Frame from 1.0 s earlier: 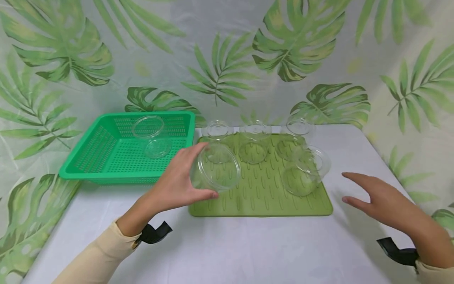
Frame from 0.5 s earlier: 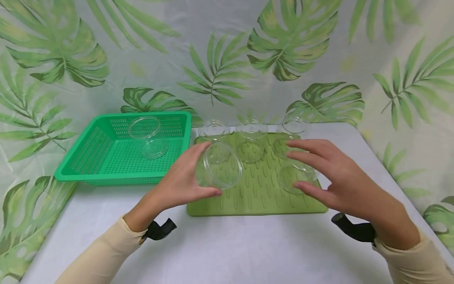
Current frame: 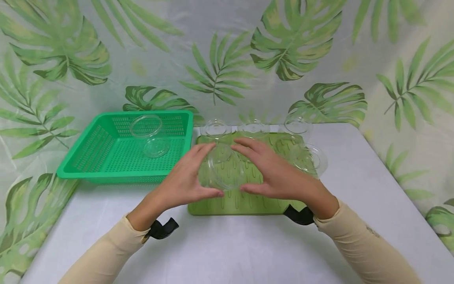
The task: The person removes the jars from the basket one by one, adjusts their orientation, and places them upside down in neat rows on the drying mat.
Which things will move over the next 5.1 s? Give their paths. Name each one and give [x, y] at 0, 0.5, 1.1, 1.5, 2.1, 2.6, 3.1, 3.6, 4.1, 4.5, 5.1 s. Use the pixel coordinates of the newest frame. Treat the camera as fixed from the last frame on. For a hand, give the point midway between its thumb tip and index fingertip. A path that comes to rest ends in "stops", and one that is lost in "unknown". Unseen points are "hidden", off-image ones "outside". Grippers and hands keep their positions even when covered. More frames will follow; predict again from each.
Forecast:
right hand: [239, 167] [228, 174] [224, 175] [230, 176] [238, 171] [241, 168] [241, 169] [240, 170] [237, 176] stops

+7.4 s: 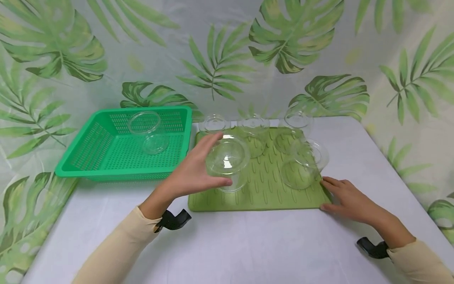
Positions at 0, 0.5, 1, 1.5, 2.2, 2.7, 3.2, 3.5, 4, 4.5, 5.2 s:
clear plastic jar: [228, 163] [243, 161] [250, 162] [257, 166] stops
left hand: [231, 156] [246, 155] [252, 156] [258, 157] [257, 159] [257, 157] [257, 156] [257, 156] [256, 157] [246, 157] [176, 148]

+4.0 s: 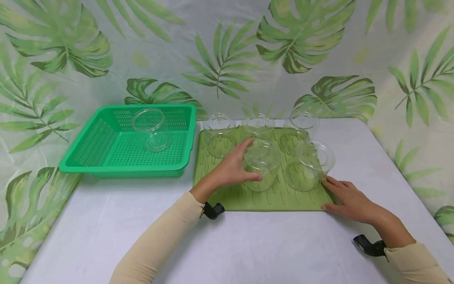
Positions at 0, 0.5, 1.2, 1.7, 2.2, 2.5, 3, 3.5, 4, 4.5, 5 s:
clear plastic jar: [154, 130] [154, 130] [154, 130] [154, 130] [154, 130] [154, 130] [154, 130] [155, 130] [141, 113] [131, 106] [166, 125]
left hand: [261, 157] [251, 157] [180, 147] [147, 115] [148, 120] [148, 124] [150, 125] [151, 125] [137, 104] [128, 90] [167, 118]

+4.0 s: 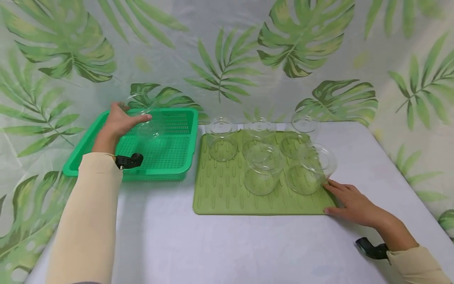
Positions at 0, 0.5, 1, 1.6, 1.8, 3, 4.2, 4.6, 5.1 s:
clear plastic jar: [145, 117] [135, 110] [170, 128] [174, 133] [182, 140] [212, 172] [216, 173] [228, 180] [229, 183]
left hand: [140, 108] [132, 95] [170, 122] [177, 130] [185, 140] [212, 171] [217, 170] [229, 178] [232, 180]
right hand: [325, 197] [325, 198] [325, 198] [325, 198] [326, 198] [326, 197] [354, 161] [278, 181] [241, 189]

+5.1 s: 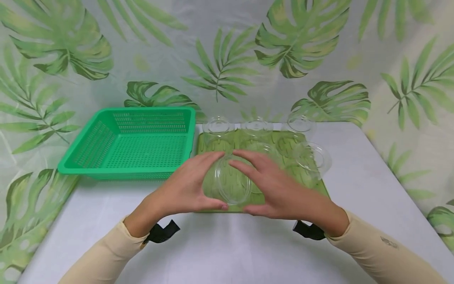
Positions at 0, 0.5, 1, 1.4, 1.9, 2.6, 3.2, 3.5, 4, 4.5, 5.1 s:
clear plastic jar: [227, 181] [222, 181] [217, 185] [215, 184] [211, 181] [204, 181] [203, 174] [196, 168] [199, 169] [198, 164] [200, 162]
left hand: [230, 178] [225, 179] [218, 183] [213, 183] [204, 179] [188, 178] [182, 168] [187, 162] [202, 165] [199, 161] [199, 158]
right hand: [238, 187] [224, 182] [218, 188] [223, 187] [230, 183] [230, 182] [228, 180] [220, 178] [218, 178] [254, 205] [323, 214]

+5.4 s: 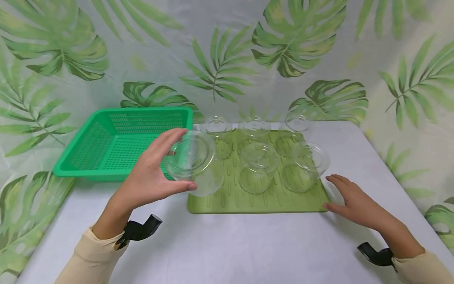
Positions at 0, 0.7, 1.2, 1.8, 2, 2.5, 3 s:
clear plastic jar: [195, 162] [193, 159] [197, 161] [210, 163] [214, 167] [216, 172] [216, 172]
left hand: [196, 158] [194, 155] [198, 155] [212, 157] [216, 161] [219, 164] [219, 165]
right hand: [326, 191] [321, 186] [317, 191] stops

